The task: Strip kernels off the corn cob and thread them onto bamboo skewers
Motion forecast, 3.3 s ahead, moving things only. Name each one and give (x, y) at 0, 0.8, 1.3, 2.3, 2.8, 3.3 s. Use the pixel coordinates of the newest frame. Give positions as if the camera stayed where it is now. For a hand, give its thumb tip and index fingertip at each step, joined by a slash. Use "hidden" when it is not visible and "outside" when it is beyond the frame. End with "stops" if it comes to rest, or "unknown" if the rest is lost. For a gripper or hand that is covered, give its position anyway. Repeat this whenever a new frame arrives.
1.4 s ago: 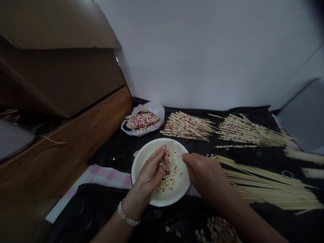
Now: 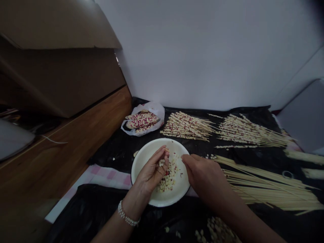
left hand: (164, 152)/(163, 146) (169, 166)/(171, 148) (180, 184)/(184, 179) (168, 154)/(165, 153) (163, 151)/(162, 147) (162, 151)/(160, 146)
right hand: (190, 164)/(185, 168) (190, 160)/(185, 162) (191, 160)/(187, 163) (192, 160)/(185, 159) (189, 164)/(182, 166) (191, 165)/(183, 167)

